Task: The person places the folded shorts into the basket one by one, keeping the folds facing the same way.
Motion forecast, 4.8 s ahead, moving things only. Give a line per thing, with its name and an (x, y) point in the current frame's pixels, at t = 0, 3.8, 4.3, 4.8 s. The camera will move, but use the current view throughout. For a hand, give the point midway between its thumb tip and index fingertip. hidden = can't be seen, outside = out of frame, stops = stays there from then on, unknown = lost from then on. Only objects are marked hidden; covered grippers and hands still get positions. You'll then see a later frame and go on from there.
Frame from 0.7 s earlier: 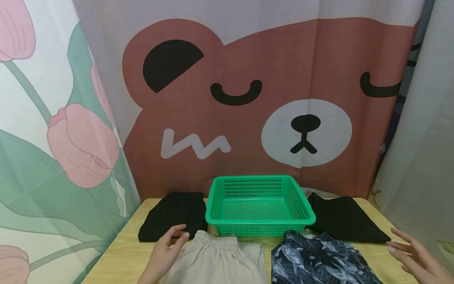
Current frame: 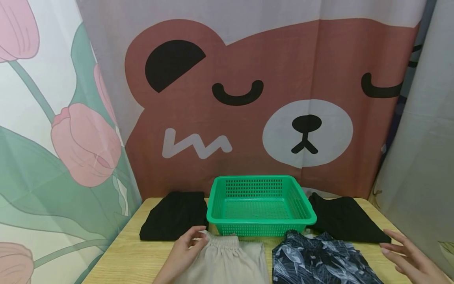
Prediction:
left hand: (210, 234) (290, 262) (295, 258) (295, 261)

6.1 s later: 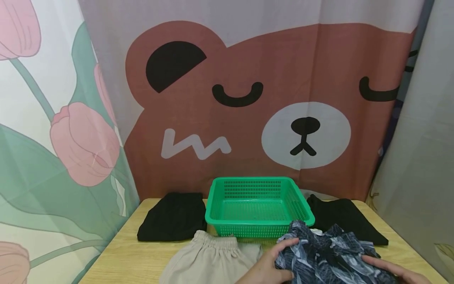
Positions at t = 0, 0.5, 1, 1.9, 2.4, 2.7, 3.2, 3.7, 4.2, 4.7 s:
dark blue patterned shorts: (329, 260) (325, 250) (305, 237) (275, 212) (266, 201) (262, 200) (260, 195) (256, 195) (256, 201) (256, 204)
left hand: (299, 257) (291, 244) (271, 226) (244, 204) (240, 193) (238, 191) (236, 188) (235, 189) (236, 195) (236, 200)

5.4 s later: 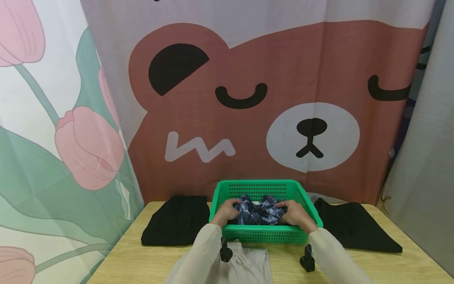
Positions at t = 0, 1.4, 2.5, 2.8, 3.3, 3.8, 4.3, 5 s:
left hand: (241, 210) (240, 213) (238, 201) (239, 202) (238, 203) (230, 205) (219, 212) (204, 231)
right hand: (283, 213) (284, 215) (284, 207) (284, 206) (284, 206) (287, 207) (291, 210) (295, 221)

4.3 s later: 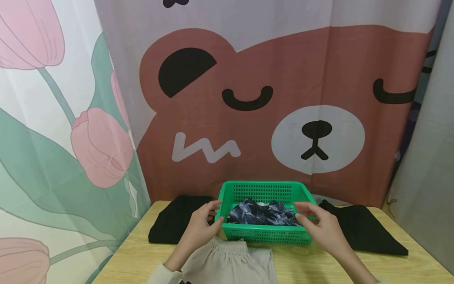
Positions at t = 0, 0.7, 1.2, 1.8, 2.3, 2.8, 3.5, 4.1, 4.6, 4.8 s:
left hand: (225, 211) (210, 229) (198, 243) (195, 255) (196, 256) (198, 256) (200, 256) (203, 254) (203, 256) (204, 258)
right hand: (296, 209) (300, 221) (295, 238) (287, 256) (283, 264) (274, 266) (268, 265) (262, 265) (261, 268) (260, 269)

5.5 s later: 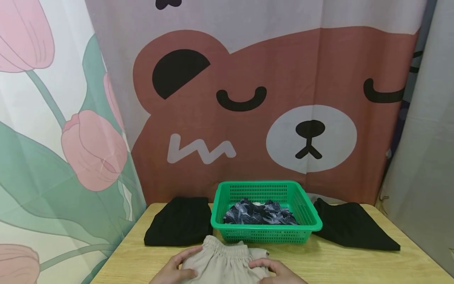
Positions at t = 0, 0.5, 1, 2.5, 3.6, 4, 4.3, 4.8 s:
beige shorts: (224, 270) (225, 268) (227, 265) (245, 249) (254, 235) (258, 227) (259, 222) (260, 218)
left hand: (203, 260) (202, 261) (200, 259) (213, 235) (224, 217) (227, 209) (229, 204) (231, 201)
right hand: (255, 274) (257, 272) (257, 268) (277, 241) (288, 220) (291, 213) (292, 209) (294, 204)

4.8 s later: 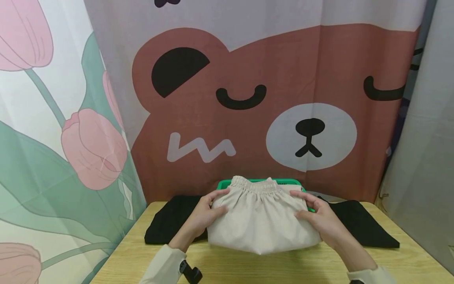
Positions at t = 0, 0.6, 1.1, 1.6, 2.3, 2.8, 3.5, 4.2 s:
beige shorts: (260, 216) (264, 211) (263, 206) (263, 199) (263, 192) stops
left hand: (231, 199) (235, 194) (235, 190) (235, 184) (235, 179) (236, 181) (237, 185) (238, 186)
right hand: (294, 202) (296, 196) (295, 191) (296, 187) (295, 182) (292, 182) (291, 184) (288, 182)

